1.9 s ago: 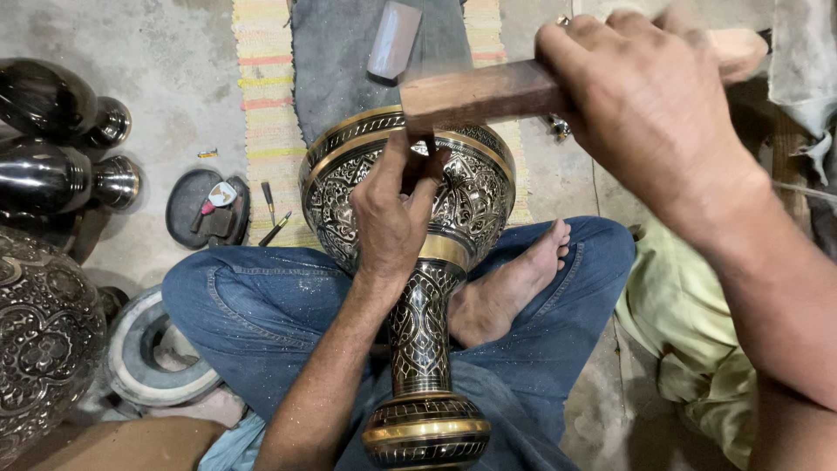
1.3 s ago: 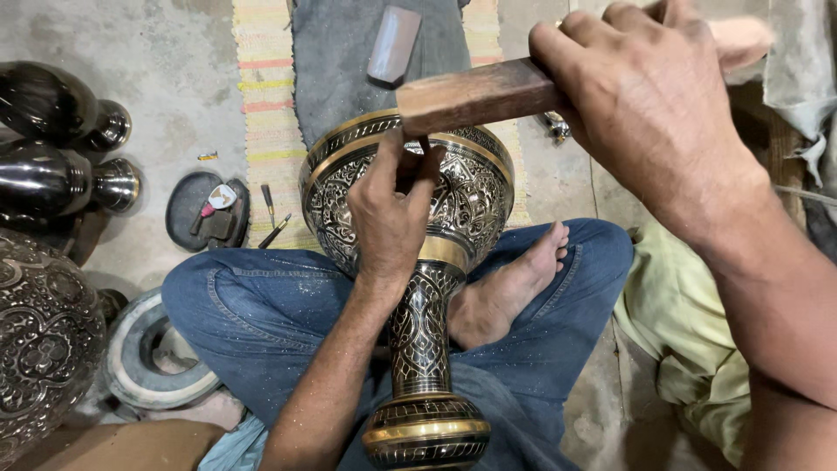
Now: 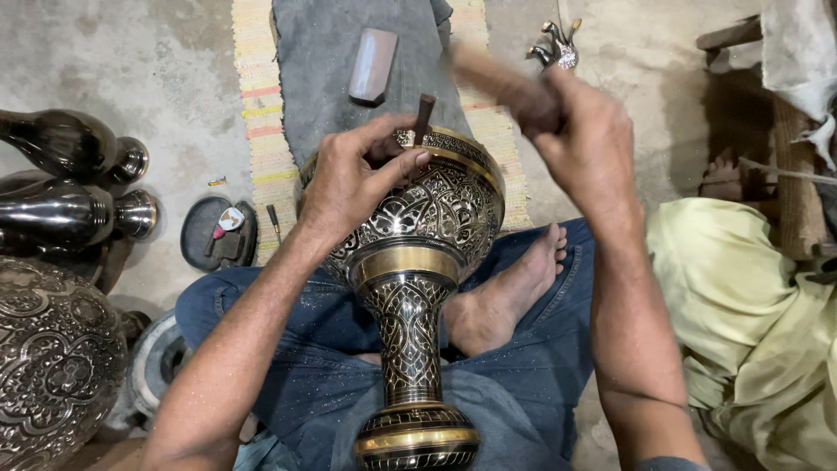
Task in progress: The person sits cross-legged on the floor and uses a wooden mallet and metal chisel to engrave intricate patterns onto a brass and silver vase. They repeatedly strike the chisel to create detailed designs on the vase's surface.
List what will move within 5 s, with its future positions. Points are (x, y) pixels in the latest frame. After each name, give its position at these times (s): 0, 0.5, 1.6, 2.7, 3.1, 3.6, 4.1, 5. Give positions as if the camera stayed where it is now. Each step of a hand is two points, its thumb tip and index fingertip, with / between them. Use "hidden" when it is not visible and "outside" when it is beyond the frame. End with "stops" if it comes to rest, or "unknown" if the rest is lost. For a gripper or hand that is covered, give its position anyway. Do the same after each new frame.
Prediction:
wooden mallet stick: (526, 99) (519, 108) (524, 96) (521, 127) (544, 132) (547, 140) (580, 123) (557, 159)
small metal chisel: (421, 126) (420, 126) (427, 127) (430, 146) (430, 125) (461, 142) (458, 144) (379, 113)
left hand: (422, 157)/(415, 124) (419, 157)/(416, 123) (427, 161)/(425, 122) (430, 170)/(433, 126) (426, 157)/(429, 125) (449, 172)/(455, 134) (447, 173)/(453, 136) (391, 139)/(388, 105)
right hand: (527, 117)/(542, 85) (521, 127)/(533, 104) (522, 123)/(537, 98) (538, 147)/(540, 110) (523, 166)/(542, 144) (542, 165)/(562, 135) (531, 147)/(553, 139) (521, 174)/(546, 151)

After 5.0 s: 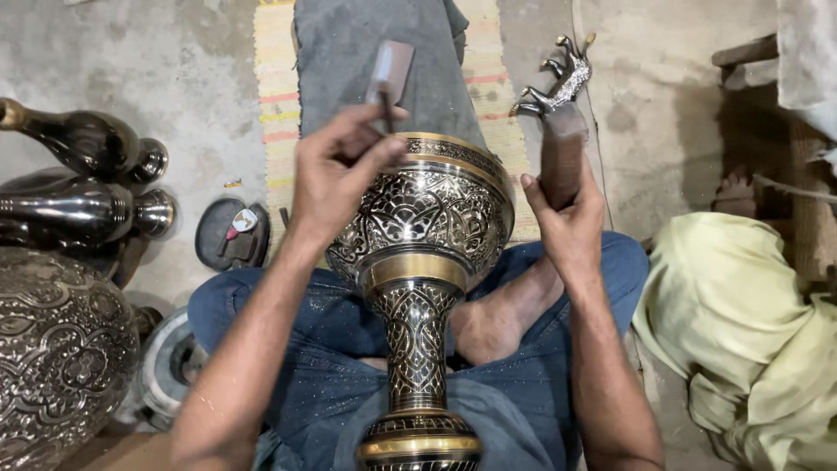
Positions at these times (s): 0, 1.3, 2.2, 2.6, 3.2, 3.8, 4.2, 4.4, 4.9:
wooden mallet stick: (562, 167) (519, 124) (517, 129) (511, 134) (504, 135) (517, 134) (557, 122) (531, 129) (563, 101)
small metal chisel: (387, 115) (419, 141) (421, 142) (417, 142) (420, 142) (416, 144) (410, 139) (402, 127) (417, 140)
left hand: (397, 140)/(396, 107) (414, 171)/(420, 136) (410, 171)/(422, 139) (407, 171)/(421, 140) (410, 169)/(424, 135) (409, 170)/(420, 141) (405, 168)/(412, 133) (398, 156)/(405, 121) (410, 171)/(417, 134)
right hand: (526, 181)/(551, 159) (520, 142)/(530, 110) (521, 146)/(533, 123) (523, 159)/(533, 133) (519, 165)/(528, 137) (523, 154)/(534, 123) (516, 150)/(546, 131) (511, 153)/(530, 127) (513, 129)/(544, 119)

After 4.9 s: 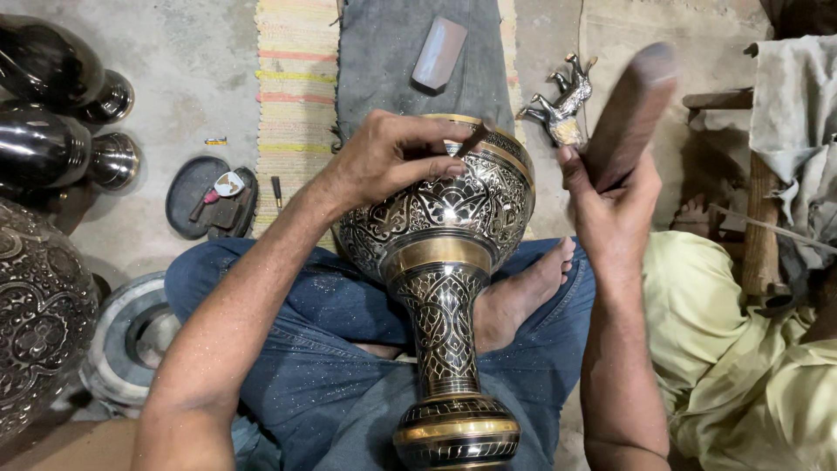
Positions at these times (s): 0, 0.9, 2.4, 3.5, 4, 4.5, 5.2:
wooden mallet stick: (620, 136) (556, 140) (549, 127) (523, 51) (527, 65) (523, 49) (537, 23)
small metal chisel: (468, 144) (447, 131) (441, 134) (419, 113) (419, 109) (422, 105) (424, 100)
left hand: (456, 174)/(467, 138) (439, 166)/(444, 126) (436, 162)/(446, 125) (427, 140)/(422, 114) (427, 137)/(419, 110) stops
right hand: (565, 152)/(594, 148) (555, 166)/(569, 124) (558, 155)/(575, 115) (511, 75)/(520, 38) (527, 80)/(526, 48) (526, 71)/(530, 42) (520, 69)/(535, 28)

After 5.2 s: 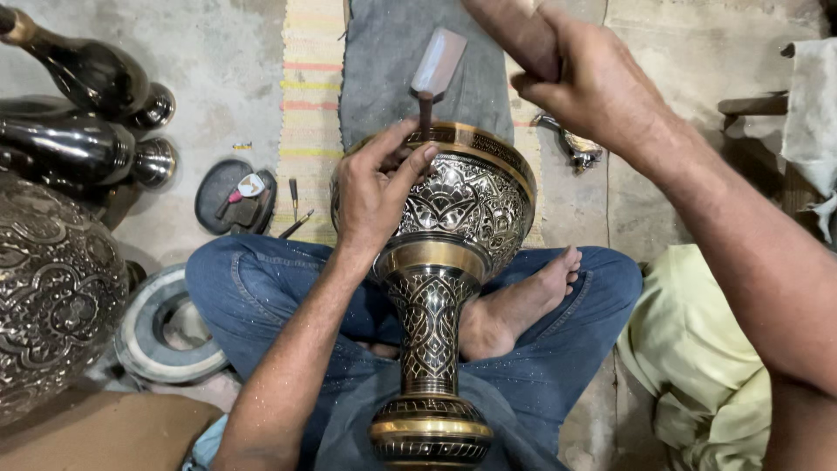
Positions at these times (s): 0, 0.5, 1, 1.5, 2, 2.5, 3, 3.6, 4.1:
wooden mallet stick: (534, 44) (515, 68) (536, 94) (544, 53) (543, 81) (528, 87) (524, 3) (501, 52) (511, 28)
small metal chisel: (425, 120) (430, 127) (446, 119) (453, 119) (443, 115) (419, 128) (416, 126) (418, 124) (422, 121)
left hand: (430, 152)/(421, 126) (436, 157)/(424, 131) (443, 152)/(444, 122) (447, 152)/(447, 121) (445, 146)/(447, 119) (433, 151)/(424, 139) (430, 152)/(419, 138) (430, 146)/(419, 134) (433, 148)/(422, 130)
right hand: (519, 89)/(532, 49) (525, 100)/(532, 85) (531, 116)/(542, 91) (534, 98)/(554, 69) (536, 107)/(551, 89) (517, 109)/(519, 77) (486, 54)/(511, 51) (513, 69)/(511, 34) (495, 73)/(516, 28)

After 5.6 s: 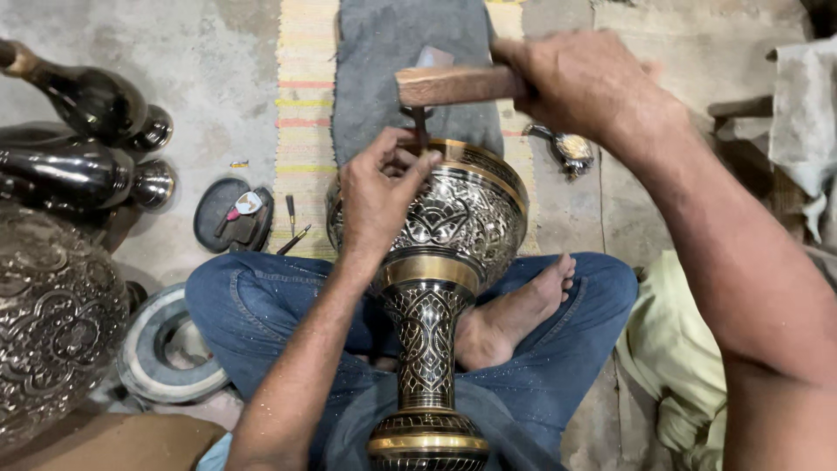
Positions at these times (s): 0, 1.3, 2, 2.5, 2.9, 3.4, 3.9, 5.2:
wooden mallet stick: (518, 81) (522, 91) (520, 85) (542, 54) (543, 108) (553, 126) (546, 149) (547, 128)
small metal chisel: (421, 133) (442, 125) (445, 125) (439, 123) (453, 135) (467, 146) (465, 150) (466, 140)
left hand: (433, 156)/(423, 146) (447, 151)/(440, 127) (448, 154)/(442, 127) (446, 154)/(443, 127) (454, 164)/(447, 138) (459, 174)/(464, 141) (460, 169)/(465, 136) (457, 167)/(462, 135)
right hand: (523, 93)/(512, 63) (526, 113)/(531, 85) (531, 101)/(533, 77) (527, 93)/(545, 69) (555, 133)/(552, 101) (546, 145)/(562, 122) (555, 165)/(565, 147) (553, 155)/(567, 131)

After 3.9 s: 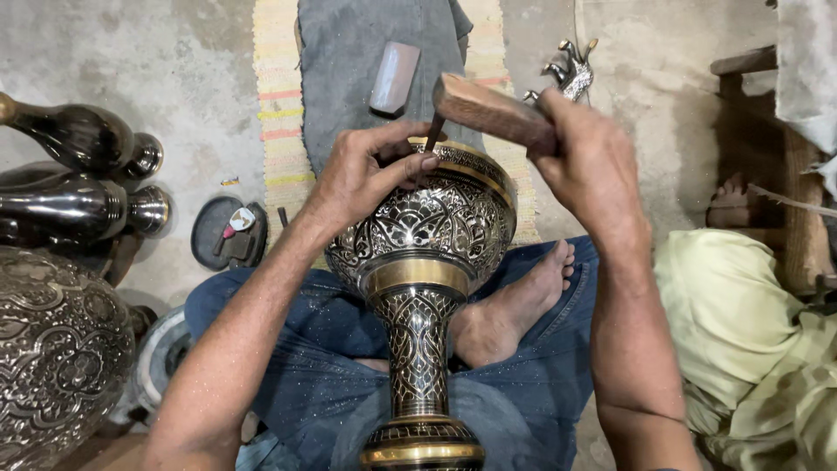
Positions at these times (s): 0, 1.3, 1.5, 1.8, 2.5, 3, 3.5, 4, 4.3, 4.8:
wooden mallet stick: (523, 126) (521, 103) (529, 105) (523, 124) (498, 142) (522, 83) (542, 58) (570, 166) (579, 252) (575, 244)
small metal chisel: (433, 137) (434, 126) (440, 136) (440, 140) (426, 126) (433, 124) (443, 125) (286, 172) (287, 212) (301, 235)
left hand: (429, 159)/(433, 123) (427, 157)/(430, 121) (429, 168)/(435, 136) (432, 164)/(436, 130) (433, 155)/(427, 127) (439, 153)/(430, 127) (443, 158)/(438, 127) (309, 183)/(299, 163) (306, 220)/(296, 201) (319, 244)/(312, 225)
right hand: (534, 142)/(543, 121) (530, 132)/(542, 105) (522, 128)/(523, 113) (535, 151)/(544, 127) (506, 157)/(502, 133) (528, 108)/(525, 73) (520, 112)/(530, 62) (535, 196)/(550, 182) (545, 253)/(551, 257) (542, 248)/(548, 253)

